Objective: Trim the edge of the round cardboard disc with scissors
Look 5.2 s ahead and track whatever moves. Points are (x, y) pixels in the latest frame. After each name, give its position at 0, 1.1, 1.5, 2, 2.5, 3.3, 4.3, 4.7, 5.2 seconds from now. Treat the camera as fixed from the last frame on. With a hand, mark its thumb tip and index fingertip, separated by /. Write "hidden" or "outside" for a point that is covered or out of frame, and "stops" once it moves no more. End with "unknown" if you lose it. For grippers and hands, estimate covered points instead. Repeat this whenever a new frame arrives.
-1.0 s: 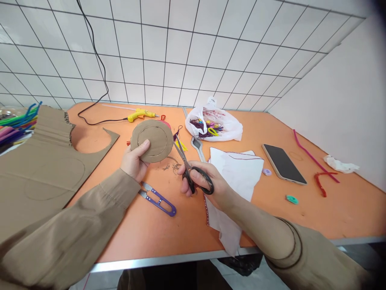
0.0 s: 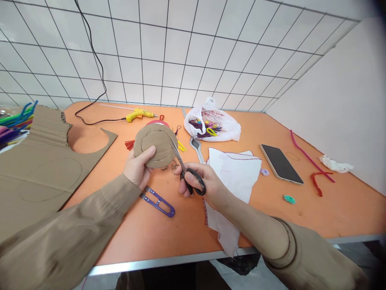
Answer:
right hand: (182, 172)/(177, 175) (182, 175)/(181, 178) (179, 178)/(179, 177) (181, 175)/(180, 177) (184, 171)/(183, 180) (183, 174)/(177, 177) (183, 174)/(178, 177) (183, 173)/(178, 177) (182, 174)/(181, 179)

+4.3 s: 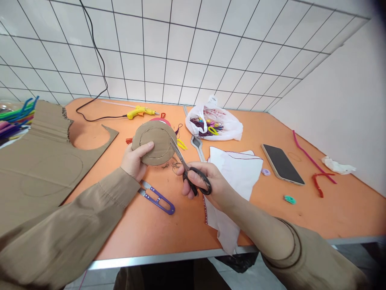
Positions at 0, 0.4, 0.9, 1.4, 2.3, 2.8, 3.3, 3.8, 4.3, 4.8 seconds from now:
round cardboard disc: (154, 143) (156, 144) (156, 144) (155, 143) (154, 142) (154, 141) (139, 133) (165, 158) (165, 160) (156, 146)
black-handled scissors: (188, 170) (188, 170) (189, 170) (191, 169) (188, 169) (185, 170) (187, 166) (181, 183) (183, 195) (170, 174)
left hand: (156, 142)/(152, 134) (159, 143)/(155, 136) (158, 143)/(154, 136) (158, 143)/(154, 133) (156, 142)/(152, 133) (157, 142)/(153, 134) (133, 130)/(131, 119) (164, 149)/(168, 144) (160, 145)/(167, 145) (147, 135)/(152, 134)
right hand: (184, 171)/(179, 175) (183, 171)/(178, 174) (183, 172)/(181, 176) (185, 170)/(188, 183) (183, 171)/(179, 175) (178, 176)/(176, 174) (182, 177)/(176, 169) (179, 177)/(175, 167) (172, 206)/(163, 189) (174, 170)/(170, 166)

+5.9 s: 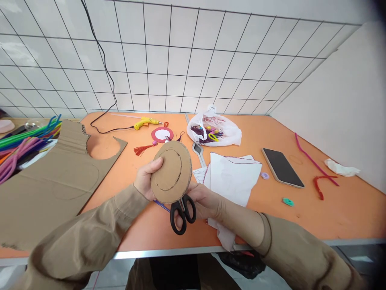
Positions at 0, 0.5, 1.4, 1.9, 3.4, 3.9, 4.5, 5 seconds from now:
round cardboard disc: (164, 159) (170, 167) (157, 150) (157, 151) (160, 152) stops
black-handled scissors: (181, 205) (187, 196) (189, 169) (187, 173) (186, 173) (186, 173) (185, 174) (187, 177)
right hand: (184, 205)/(174, 190) (201, 194)/(175, 199) (192, 172)/(182, 174) (185, 176)/(181, 178) (183, 173)/(179, 176) (181, 174)/(181, 177) (183, 176)/(179, 178) (176, 182)/(182, 180)

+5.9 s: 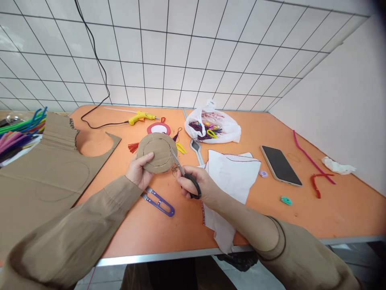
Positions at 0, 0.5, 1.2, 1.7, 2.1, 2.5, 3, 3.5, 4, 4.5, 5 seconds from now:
round cardboard disc: (157, 153) (157, 152) (152, 147) (166, 164) (172, 157) (171, 160) (156, 146) (153, 145) (153, 145) (156, 147) (156, 151)
black-handled scissors: (185, 175) (184, 175) (181, 179) (196, 160) (200, 157) (197, 160) (195, 163) (186, 176) (186, 176) (185, 174) (182, 175)
left hand: (155, 152)/(157, 143) (157, 152)/(154, 142) (151, 146)/(146, 137) (164, 160)/(169, 150) (173, 164)/(176, 152) (175, 166)/(173, 154) (162, 154)/(157, 139) (160, 151)/(156, 142) (160, 152)/(156, 142) (163, 153)/(157, 140) (161, 152)/(161, 145)
right hand: (175, 180)/(180, 180) (174, 181)/(180, 181) (180, 189)/(175, 187) (184, 169)/(185, 155) (186, 164)/(189, 159) (182, 169)/(185, 164) (183, 170)/(185, 158) (184, 179)/(177, 179) (184, 177)/(176, 181) (184, 174)/(176, 180) (177, 175)/(174, 179)

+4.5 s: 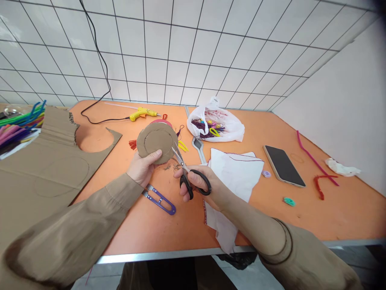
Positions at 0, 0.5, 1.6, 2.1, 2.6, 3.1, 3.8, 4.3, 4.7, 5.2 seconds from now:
round cardboard disc: (157, 143) (158, 147) (154, 144) (172, 158) (171, 162) (172, 163) (171, 160) (173, 158) (158, 145) (157, 143)
black-handled scissors: (188, 172) (185, 173) (183, 176) (203, 157) (198, 163) (196, 165) (199, 158) (199, 160) (193, 167) (189, 171)
left hand: (165, 150)/(159, 137) (163, 149)/(163, 141) (155, 144)/(157, 137) (170, 158)/(177, 149) (171, 158)/(174, 151) (175, 161)/(176, 154) (171, 156)/(174, 150) (172, 159)/(178, 153) (162, 146)/(157, 135) (160, 145)/(156, 136)
right hand: (187, 172)/(178, 178) (180, 172)/(176, 177) (172, 182)/(177, 181) (189, 164)/(188, 153) (185, 171)/(187, 169) (186, 174)/(184, 167) (186, 166)/(189, 164) (184, 166)/(186, 163) (190, 168)/(184, 170) (187, 172)/(178, 178)

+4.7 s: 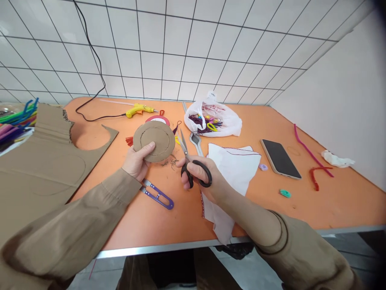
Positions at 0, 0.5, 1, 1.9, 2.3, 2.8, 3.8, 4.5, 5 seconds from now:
round cardboard disc: (154, 141) (153, 139) (154, 141) (155, 142) (155, 142) (155, 141) (155, 140) (155, 139) (170, 155)
black-handled scissors: (189, 162) (185, 166) (183, 168) (185, 168) (186, 166) (185, 164) (187, 166) (199, 152) (197, 153)
left hand: (158, 142)/(153, 131) (156, 141)/(152, 132) (157, 142)/(155, 134) (159, 144)/(156, 134) (160, 144)/(157, 134) (160, 144)/(156, 134) (159, 142)/(156, 132) (154, 140)/(154, 130) (168, 151)/(172, 143)
right hand: (185, 162)/(180, 166) (183, 166)/(174, 173) (175, 170)/(175, 175) (173, 171)/(177, 177) (181, 165)/(178, 174) (181, 162)/(177, 174) (173, 170)/(180, 177) (187, 154)/(188, 150) (182, 162)/(185, 151)

